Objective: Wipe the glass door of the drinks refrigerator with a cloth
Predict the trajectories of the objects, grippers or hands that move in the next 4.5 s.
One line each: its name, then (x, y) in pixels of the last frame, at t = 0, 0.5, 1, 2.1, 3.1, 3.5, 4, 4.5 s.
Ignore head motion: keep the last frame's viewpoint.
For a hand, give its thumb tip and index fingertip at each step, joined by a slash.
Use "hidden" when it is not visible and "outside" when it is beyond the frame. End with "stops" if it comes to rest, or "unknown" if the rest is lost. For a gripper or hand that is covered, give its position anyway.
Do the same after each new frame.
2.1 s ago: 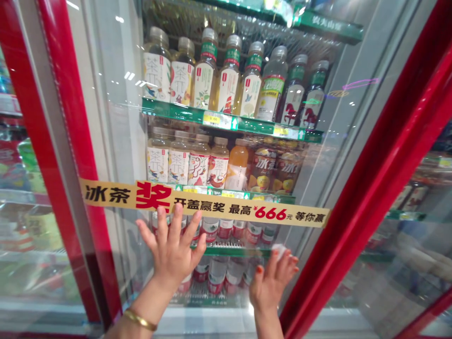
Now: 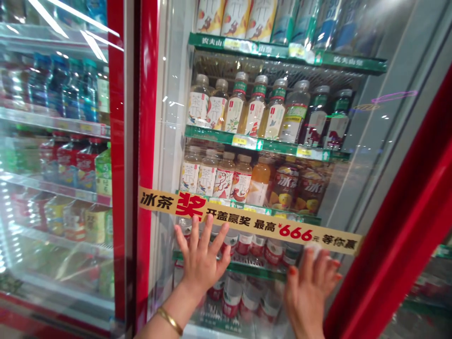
white wiping cloth: (312, 250) (290, 255) (271, 264) (254, 253) (245, 253) (234, 233) (245, 190) (226, 161)
right hand: (291, 269)/(308, 252) (272, 270)/(282, 251) (254, 279)/(251, 257) (233, 264)/(226, 244) (224, 267)/(213, 248) (212, 254)/(208, 228) (220, 215)/(224, 187) (195, 187)/(196, 154)

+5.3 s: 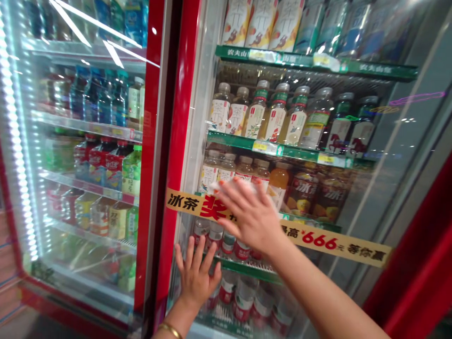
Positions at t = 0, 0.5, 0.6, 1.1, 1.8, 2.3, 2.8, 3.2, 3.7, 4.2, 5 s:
white wiping cloth: (242, 192) (275, 263) (324, 256) (331, 297) (339, 278) (365, 264) (343, 249) (277, 300) (256, 291) (271, 260) (331, 242)
left hand: (218, 261)/(215, 244) (214, 253)/(218, 240) (220, 243)/(225, 229) (249, 239)/(251, 220) (248, 239)/(251, 220) (249, 239)/(251, 221) (248, 239)/(251, 221) stops
right hand: (220, 222)/(217, 193) (256, 273)/(250, 255) (300, 269)/(309, 249) (298, 306)/(322, 296) (300, 287)/(331, 282) (327, 275)/(358, 266) (320, 271)/(341, 253) (253, 316)/(247, 292) (237, 310)/(233, 287) (255, 279)/(256, 255) (310, 262)/(327, 243)

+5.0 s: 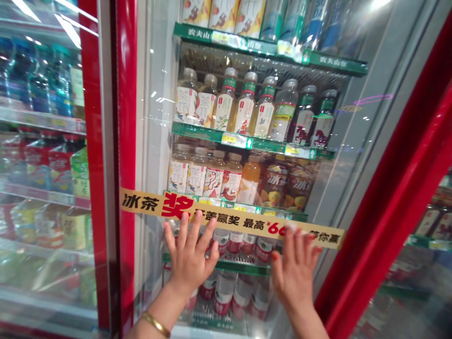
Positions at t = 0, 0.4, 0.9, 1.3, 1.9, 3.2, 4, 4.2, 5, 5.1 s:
white wiping cloth: (294, 231) (247, 257) (249, 227) (321, 180) (274, 179) (233, 195) (338, 136) (204, 179) (358, 147) (321, 150)
left hand: (215, 240)/(215, 220) (215, 240)/(214, 221) (216, 240)/(214, 221) (216, 240)/(214, 221) (185, 246)/(182, 227) (184, 248)/(182, 228) (186, 248)/(182, 229) (183, 249)/(179, 232) (207, 185)/(194, 154) (207, 184)/(195, 153)
right hand: (276, 252)/(289, 232) (232, 273)/(231, 251) (233, 247)/(232, 222) (292, 205)/(319, 182) (249, 206)/(264, 181) (212, 220)/(204, 193) (299, 156)/(335, 136) (174, 213)/(174, 175) (322, 173)/(349, 147) (290, 180)/(319, 153)

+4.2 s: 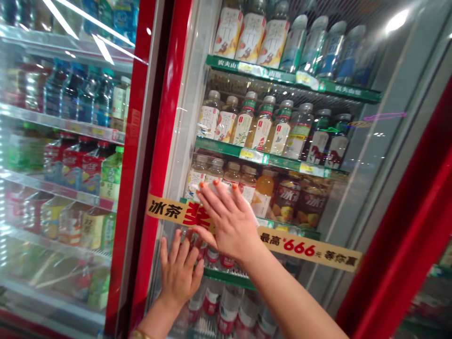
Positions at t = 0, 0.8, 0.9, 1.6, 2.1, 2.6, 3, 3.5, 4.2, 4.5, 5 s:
white wiping cloth: (227, 193) (379, 174) (341, 174) (266, 239) (248, 257) (245, 272) (315, 294) (320, 303) (251, 298) (317, 275) (338, 287)
left hand: (200, 259)/(201, 242) (228, 198)/(223, 170) (228, 198)/(223, 170) (227, 198)/(223, 171) (227, 198)/(222, 171) (223, 206)/(221, 182) (208, 271)/(207, 253) stops
right hand: (199, 224)/(202, 188) (342, 196)/(369, 172) (309, 200)/(339, 177) (241, 267)/(233, 238) (232, 275)/(227, 251) (230, 289)/(234, 264) (281, 303)/(307, 296) (287, 316)/(314, 307) (234, 313)/(242, 294) (285, 291)/(311, 281) (305, 299)/(333, 291)

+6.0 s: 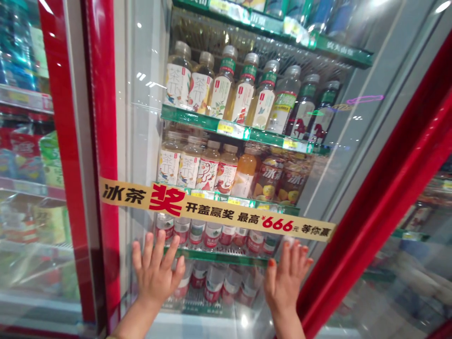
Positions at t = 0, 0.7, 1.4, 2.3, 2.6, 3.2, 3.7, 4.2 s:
white wiping cloth: (291, 245) (267, 219) (225, 265) (279, 186) (240, 253) (244, 243) (218, 261) (212, 243)
left hand: (182, 254)/(176, 239) (183, 254)/(176, 239) (182, 254)/(176, 239) (180, 255)/(176, 239) (181, 255)/(176, 239) (173, 261)/(169, 245) (167, 268)/(163, 254) (166, 268)/(161, 255)
right hand: (269, 261)/(282, 245) (240, 245)/(257, 222) (202, 286)/(198, 265) (253, 213)/(275, 190) (220, 270)/(209, 252) (223, 258)/(214, 238) (194, 293)/(183, 270) (191, 267)/(184, 244)

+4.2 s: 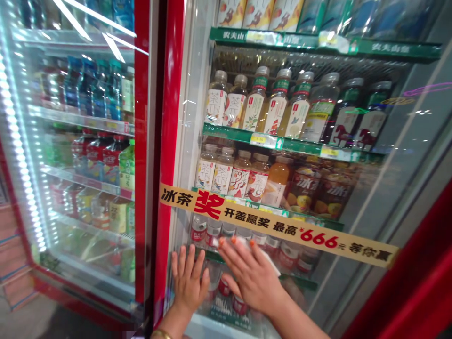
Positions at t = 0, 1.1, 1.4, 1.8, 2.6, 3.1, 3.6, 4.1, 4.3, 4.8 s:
white wiping cloth: (247, 250) (212, 223) (251, 161) (260, 218) (347, 280) (343, 286) (346, 276) (342, 278) (329, 260) (351, 264)
right hand: (229, 270)/(222, 247) (186, 252)/(182, 221) (223, 189)/(228, 158) (235, 239)/(239, 212) (307, 287)/(345, 284) (306, 292)/(342, 291) (307, 284)/(340, 279) (304, 288)/(335, 279) (289, 269)/(322, 261) (308, 272)/(344, 266)

